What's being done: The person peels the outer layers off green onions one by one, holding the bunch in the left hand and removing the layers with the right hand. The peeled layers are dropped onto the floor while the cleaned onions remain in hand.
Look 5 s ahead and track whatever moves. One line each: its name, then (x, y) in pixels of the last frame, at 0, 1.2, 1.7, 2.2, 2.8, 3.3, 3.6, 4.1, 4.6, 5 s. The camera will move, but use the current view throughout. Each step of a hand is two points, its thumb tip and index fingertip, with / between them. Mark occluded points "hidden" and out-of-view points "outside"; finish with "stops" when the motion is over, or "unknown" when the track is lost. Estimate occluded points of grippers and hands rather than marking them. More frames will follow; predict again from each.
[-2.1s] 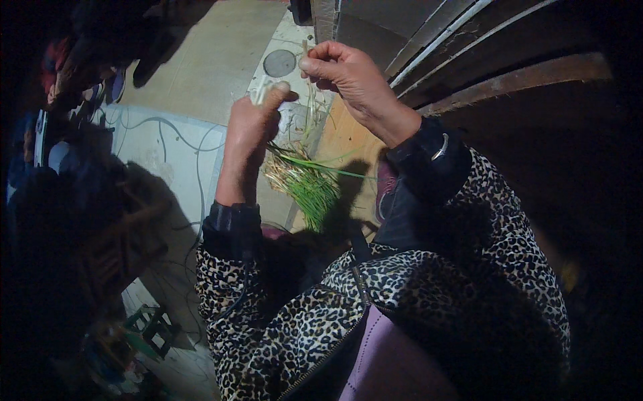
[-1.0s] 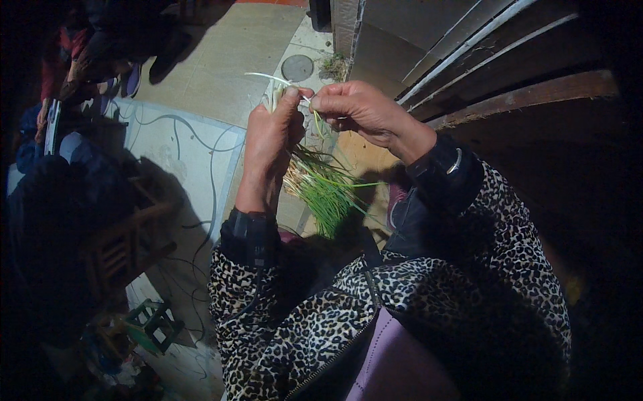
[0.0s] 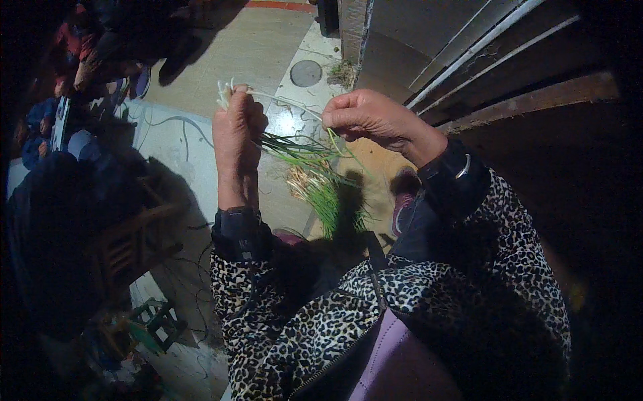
bunch of peeled green onions: (267, 140) (298, 152) (293, 142) (257, 140) (266, 141) (272, 176) (254, 194) (252, 193) (270, 184) (270, 169)
single thin green onion: (328, 126) (325, 102) (320, 113) (326, 110) (284, 121) hidden hidden hidden hidden hidden
left hand: (246, 87)/(246, 98) (299, 93)/(306, 93) (284, 84)/(282, 95) (230, 83)/(247, 87) (240, 83)/(258, 79) (283, 125)/(293, 121) (269, 148)/(278, 144) (248, 148)/(260, 160) (268, 147)/(279, 151) (268, 132)/(276, 137)
right hand: (324, 120)/(327, 128) (329, 107)/(331, 105) (323, 118)/(325, 117) (325, 110)/(326, 109) (320, 133)/(319, 132) (314, 115)/(303, 105) (336, 122)/(335, 121) (354, 174)/(353, 171) (347, 177)/(348, 175) (340, 160)/(342, 161)

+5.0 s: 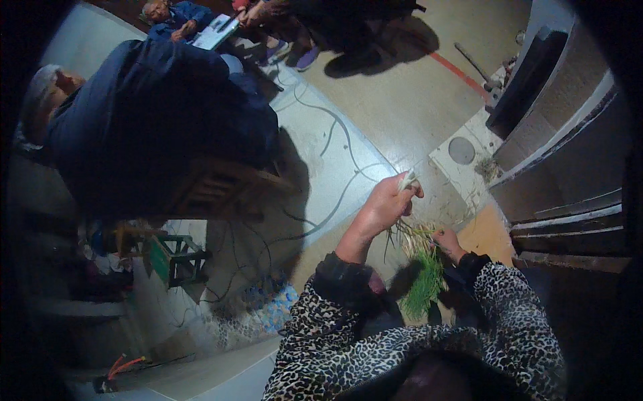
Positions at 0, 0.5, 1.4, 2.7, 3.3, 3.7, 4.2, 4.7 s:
bunch of peeled green onions: (401, 217) (412, 215) (413, 224) (408, 218) (426, 217) (420, 219) (423, 220) (412, 216)
handful of unpeeled green onions: (436, 241) (460, 237) (446, 215) (456, 201) (455, 196) stops
left hand: (417, 188)/(419, 195) (437, 205)/(428, 205) (439, 184)/(436, 189) (437, 178)/(434, 183) (440, 191)/(443, 180) (439, 184)/(438, 186) (440, 186)/(438, 188) (438, 177)/(434, 184)
right hand: (434, 234)/(435, 236) (454, 225)/(452, 219) (453, 203)/(447, 197) (449, 202)/(448, 203) (455, 199)/(453, 207) (450, 200)/(446, 202) stops

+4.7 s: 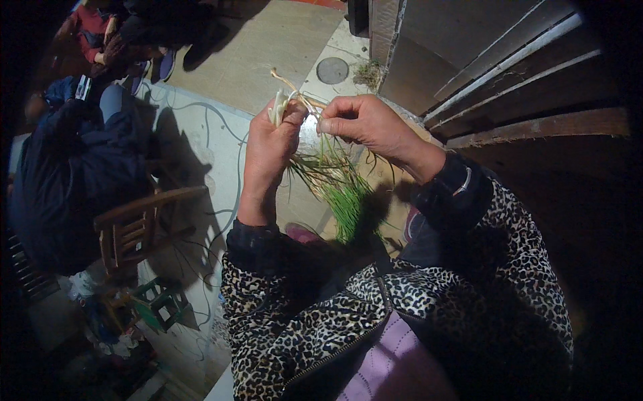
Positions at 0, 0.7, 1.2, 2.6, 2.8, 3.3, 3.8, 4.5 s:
bunch of peeled green onions: (294, 159) (294, 142) (261, 147) (295, 155) (291, 153) (257, 145) (293, 152) (314, 145)
handful of unpeeled green onions: (328, 118) (334, 119) (327, 134) (333, 121) (332, 122) (331, 131) (338, 125) (348, 110)
left hand: (301, 106)/(304, 115) (305, 124)/(296, 121) (264, 110)/(255, 110) (292, 105)/(294, 115) (272, 100)/(273, 109) (224, 101)/(229, 111) (284, 95)/(289, 102) (329, 110)/(321, 109)
right hand: (321, 127)/(322, 129) (325, 125)/(330, 130) (326, 145)/(330, 148) (327, 130)/(331, 137) (328, 135)/(332, 140) (330, 138)/(335, 143) (335, 134)/(340, 137) (343, 120)/(347, 117)

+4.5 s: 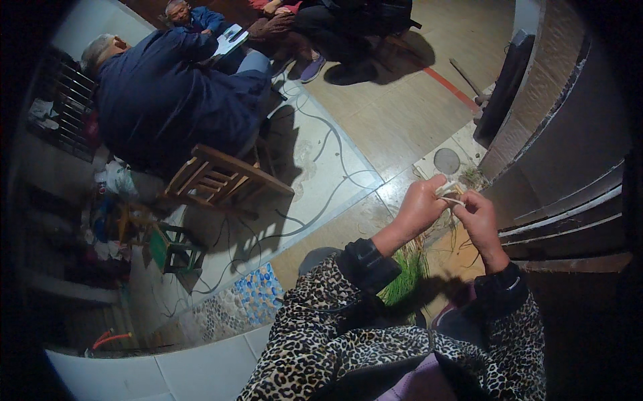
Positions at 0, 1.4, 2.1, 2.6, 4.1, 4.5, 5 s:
bunch of peeled green onions: (428, 216) (397, 206) (413, 215) (418, 218) (423, 220) (427, 218) (427, 213)
handful of unpeeled green onions: (462, 204) (476, 207) (458, 211) (461, 203) stops
left hand: (452, 197)/(446, 193) (412, 159)/(413, 168) (431, 165)/(434, 175) (445, 187)/(439, 189) (446, 190)/(443, 193) stops
right hand: (455, 209)/(458, 208) (465, 202)/(468, 196) (440, 210)/(439, 213) (447, 205)/(446, 207) (451, 200)/(451, 204) (448, 205)/(449, 207) (449, 205)/(450, 208)

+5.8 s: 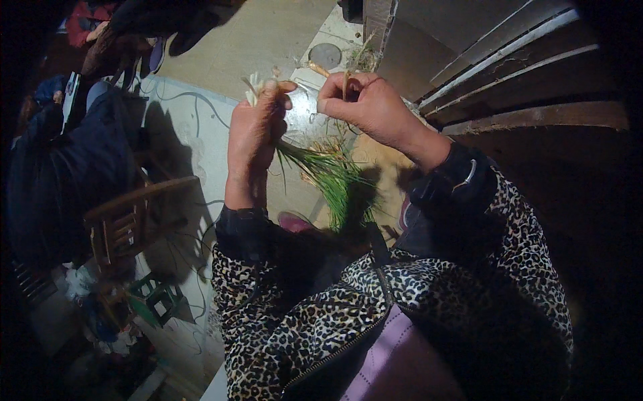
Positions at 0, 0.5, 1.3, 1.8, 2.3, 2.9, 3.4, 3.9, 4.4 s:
bunch of peeled green onions: (282, 147) (297, 148) (265, 132) (295, 145) (291, 143) (273, 136) (277, 139) (283, 136) (289, 134)
handful of unpeeled green onions: (346, 96) (342, 99) (343, 104) (342, 99) (341, 105) (342, 108) (356, 100) (364, 97) (363, 95)
left hand: (272, 82)/(289, 90) (304, 92)/(306, 99) (257, 86)/(254, 86) (312, 91)/(312, 96) (286, 84)/(291, 104) (251, 82)/(257, 94) (301, 109)/(302, 98) (306, 110)/(307, 103) (314, 108)/(314, 102)
right hand: (320, 107)/(325, 109) (317, 107)/(323, 114) (319, 115)/(322, 124) (318, 106)/(321, 117) (321, 107)/(322, 122) (325, 115)/(330, 125) (338, 102)/(347, 112) (347, 88)/(350, 100) (346, 86)/(349, 100)

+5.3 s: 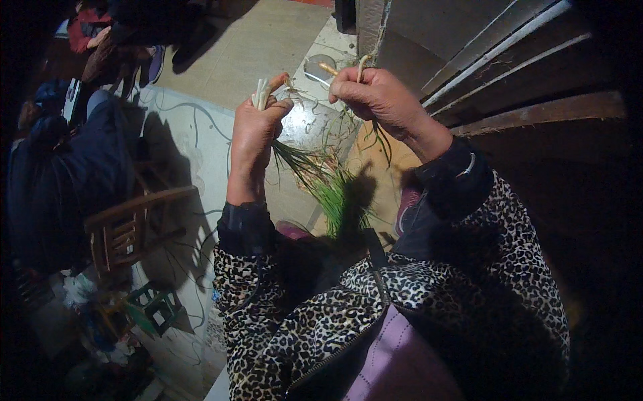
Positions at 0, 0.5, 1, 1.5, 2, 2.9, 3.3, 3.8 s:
bunch of peeled green onions: (278, 146) (284, 142) (289, 139) (263, 149) (306, 147) (301, 143) (284, 150) (277, 159)
handful of unpeeled green onions: (361, 96) (350, 97) (363, 106) (367, 104) (365, 110) (352, 114) (356, 123) (364, 167)
left hand: (290, 98)/(288, 85) (291, 87)/(290, 91) (272, 80)/(284, 95) (271, 96)/(270, 110) (336, 119)/(331, 118) (306, 97)/(306, 104) (284, 102)/(285, 109) (249, 108)/(264, 113)
right hand: (336, 91)/(335, 101) (322, 98)/(323, 108) (330, 81)/(320, 96) (343, 65)/(326, 84) (334, 70)/(320, 92) (320, 107)/(322, 114) (325, 122)/(329, 126) (351, 168)/(351, 164)

